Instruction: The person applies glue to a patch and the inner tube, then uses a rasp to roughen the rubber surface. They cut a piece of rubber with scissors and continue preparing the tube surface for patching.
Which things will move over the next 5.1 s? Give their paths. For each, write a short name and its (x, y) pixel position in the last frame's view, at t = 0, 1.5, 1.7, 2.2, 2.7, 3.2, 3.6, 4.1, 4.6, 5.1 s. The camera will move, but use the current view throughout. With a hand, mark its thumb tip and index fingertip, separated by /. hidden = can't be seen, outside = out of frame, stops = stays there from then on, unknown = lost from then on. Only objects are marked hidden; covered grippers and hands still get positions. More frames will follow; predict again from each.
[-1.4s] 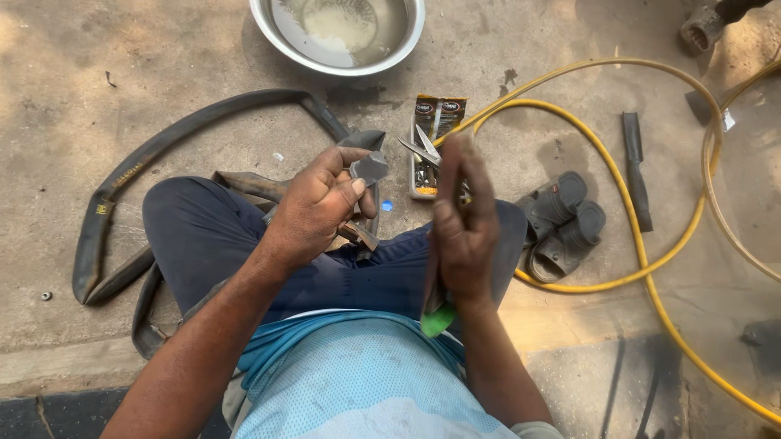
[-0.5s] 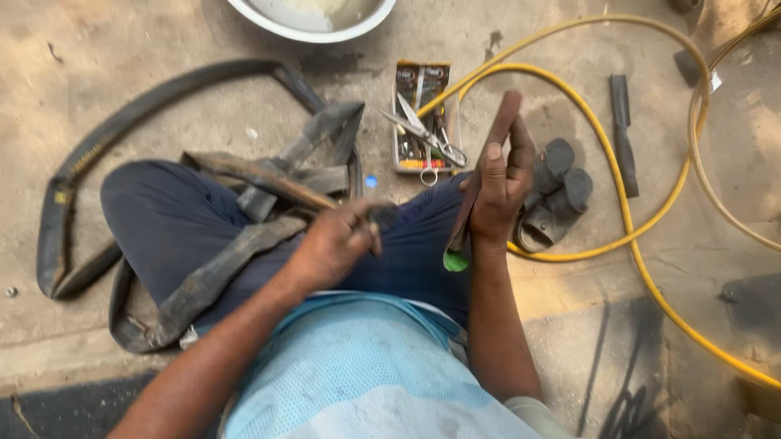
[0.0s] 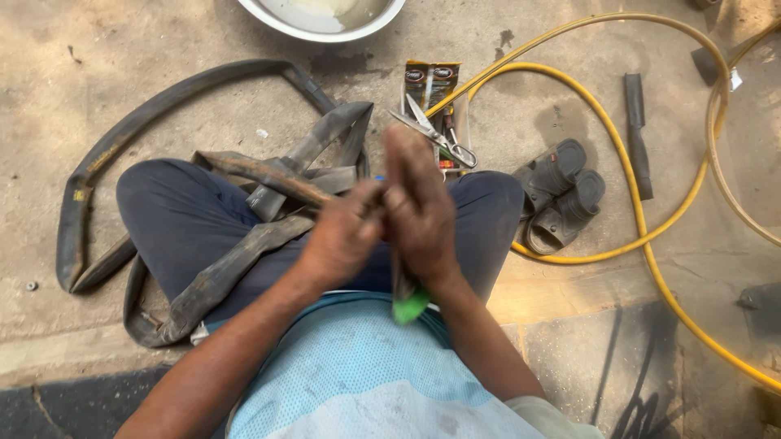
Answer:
small dark rubber patch: hidden (443, 197) (427, 173) (412, 183) (375, 149) (419, 202) (402, 220) (231, 266) (227, 189) (124, 217)
flat rasp with green end: (402, 232) (540, 163) (476, 198) (422, 209) (432, 210) (474, 205) (557, 168) (467, 149) (481, 129) (481, 129)
cut strip of inner tube rubber: (271, 177) (271, 177) (271, 177) (271, 177) (271, 177) (271, 177) (271, 177) (271, 177) (271, 177) (299, 188)
left hand: (389, 210)/(403, 184) (435, 213)/(449, 197) (409, 185)/(424, 171) (409, 183)/(409, 173) (371, 165)/(390, 146) (417, 209)/(427, 196) (389, 242)/(404, 219) (226, 264)/(240, 257) (234, 195)/(251, 186) (280, 173)/(279, 173)
right hand: (412, 179)/(426, 132) (565, 134)/(588, 100) (482, 172)/(493, 127) (433, 167)/(434, 127) (437, 184)/(452, 145) (494, 153)/(517, 104) (573, 134)/(580, 112) (453, 126)/(464, 113) (418, 151)/(424, 129) (475, 141)/(477, 137)

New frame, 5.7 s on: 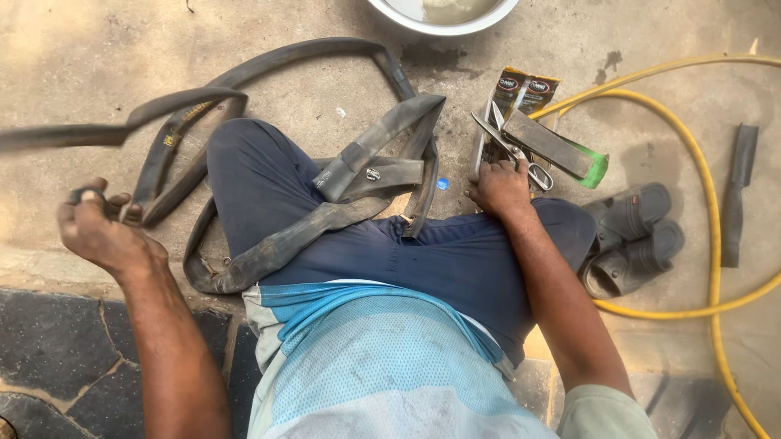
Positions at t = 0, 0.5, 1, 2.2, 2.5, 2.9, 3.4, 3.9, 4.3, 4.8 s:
small dark rubber patch: (85, 195) (147, 176) (231, 163) hidden hidden hidden (415, 154) (425, 160) stops
red and yellow glue tube: hidden hidden (541, 164) (504, 176) (494, 175) (500, 173) (487, 175) (483, 186) (479, 187) (479, 217)
cut strip of inner tube rubber: (122, 129) (166, 164) stops
left hand: (95, 196)/(89, 184) (118, 190)/(130, 157) (215, 135)/(228, 114) (449, 139)/(465, 123) (439, 140)/(445, 134) (441, 128)/(443, 127) (404, 108)/(427, 110) (421, 113)/(442, 114) (417, 118)/(438, 118) (427, 134)/(442, 131)
right hand: (467, 192)/(484, 173) (480, 197)/(496, 182) (542, 160)/(542, 152) (513, 171)/(491, 166) (504, 175)/(483, 172) (511, 172)/(491, 162) (528, 186)/(510, 165) (515, 199)/(508, 173) (511, 205)/(504, 180) (462, 223)/(472, 198)

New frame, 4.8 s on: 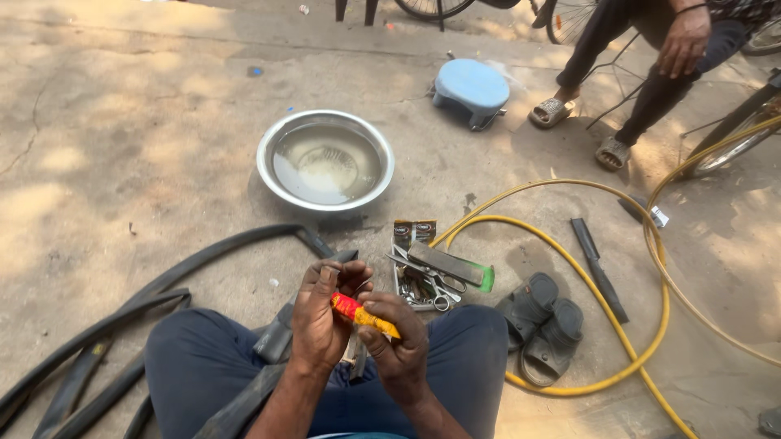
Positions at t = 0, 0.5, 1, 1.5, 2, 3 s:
small dark rubber patch: (327, 288) (326, 286) (322, 291) (326, 286) (336, 294) (354, 310)
red and yellow glue tube: (365, 316) (378, 289) (372, 301) (365, 298) (397, 292) (396, 287)
left hand: (323, 270)/(335, 265) (309, 264)/(331, 259) (306, 262)/(325, 257) (313, 262)/(329, 258) (342, 273)/(351, 270) (343, 276)/(350, 264)
right hand: (363, 327)/(367, 306) (402, 301)/(392, 286) (394, 308)/(390, 292) (375, 314)/(383, 290) (415, 303)/(411, 281) (421, 295)/(409, 279)

